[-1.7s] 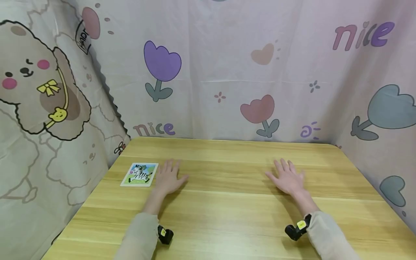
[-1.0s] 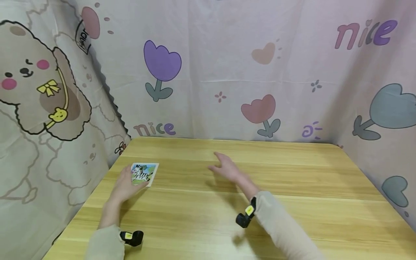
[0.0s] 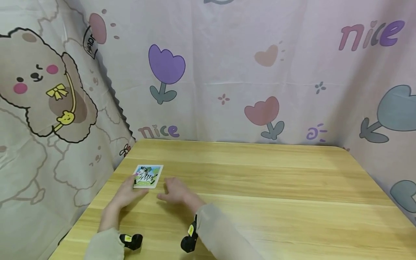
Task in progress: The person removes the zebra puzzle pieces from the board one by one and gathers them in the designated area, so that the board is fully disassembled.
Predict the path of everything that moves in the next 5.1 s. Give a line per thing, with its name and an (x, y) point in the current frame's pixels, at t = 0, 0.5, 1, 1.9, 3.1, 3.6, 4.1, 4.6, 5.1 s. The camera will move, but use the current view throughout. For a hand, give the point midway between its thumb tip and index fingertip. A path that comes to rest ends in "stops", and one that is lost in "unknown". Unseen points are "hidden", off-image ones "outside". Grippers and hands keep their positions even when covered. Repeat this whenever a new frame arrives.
square zebra puzzle board: (148, 177) (156, 176) (163, 176) (188, 173) (227, 183) (235, 190) (238, 192) stops
left hand: (136, 184) (143, 183) (149, 183) (174, 181) (215, 196) (222, 205) (223, 207) (225, 209) (227, 216)
right hand: (155, 190) (155, 189) (162, 190) (188, 184) (235, 194) (244, 203) (249, 202) (243, 183) (226, 184)

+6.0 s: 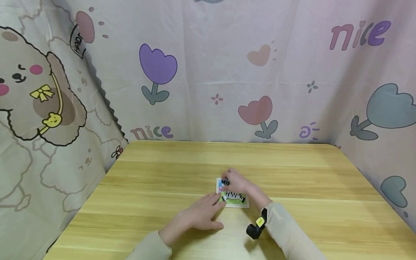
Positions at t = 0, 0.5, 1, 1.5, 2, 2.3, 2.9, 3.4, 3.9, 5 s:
blue zebra-head puzzle piece: (223, 183) (223, 182) (236, 174) (258, 173) stops
right hand: (217, 187) (219, 183) (232, 173) (255, 172) (255, 173) (255, 173) (243, 171) (223, 183) (222, 187) (223, 183)

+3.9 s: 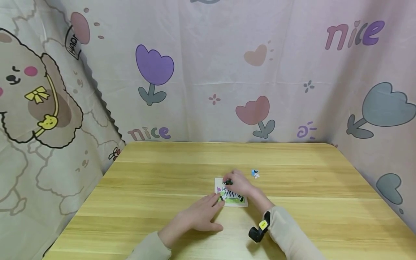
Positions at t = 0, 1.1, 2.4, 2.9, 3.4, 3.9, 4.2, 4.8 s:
zebra-mane puzzle piece: (229, 183) (229, 181) (232, 176) (260, 172) (267, 173) stops
right hand: (220, 187) (222, 183) (226, 176) (255, 171) (265, 172) (264, 172) (264, 170) (240, 179)

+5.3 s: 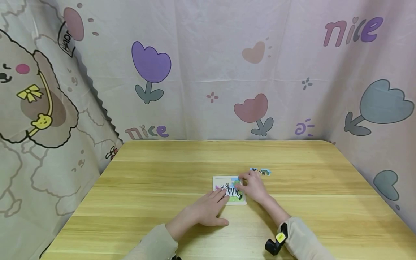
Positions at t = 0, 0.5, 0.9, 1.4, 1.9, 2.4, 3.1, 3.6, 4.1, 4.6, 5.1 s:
tree and sky puzzle piece: (236, 181) (236, 182) (236, 180) (235, 179) (237, 178) (259, 176) (284, 174) (281, 172) (277, 171) stops
right hand: (233, 184) (232, 184) (233, 184) (233, 180) (235, 176) (259, 173) (284, 171) (281, 171) (277, 172) (278, 173) (261, 168)

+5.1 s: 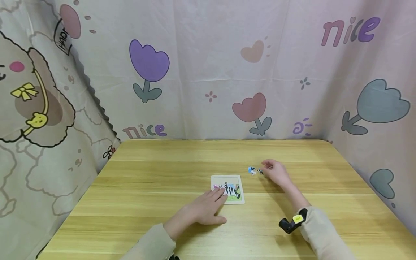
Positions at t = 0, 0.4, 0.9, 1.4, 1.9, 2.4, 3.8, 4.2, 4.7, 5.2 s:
pink zebra-nose puzzle piece: (216, 187) (216, 187) (216, 187) (217, 187) (219, 187) (219, 186) (253, 179) stops
right hand: (259, 167) (229, 175) (216, 189) (215, 191) (216, 190) (217, 187) (253, 181) (253, 179) (239, 180) (224, 187)

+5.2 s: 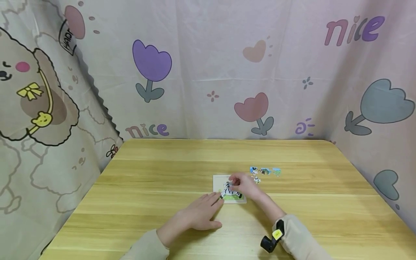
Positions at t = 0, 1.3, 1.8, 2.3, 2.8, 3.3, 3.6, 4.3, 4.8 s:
striped zebra-body puzzle piece: (229, 188) (228, 188) (229, 187) (228, 186) (231, 186) (242, 184) (257, 181) (268, 181) (267, 180)
right hand: (225, 187) (224, 188) (224, 188) (224, 188) (227, 185) (240, 180) (253, 177) (266, 179) (267, 180)

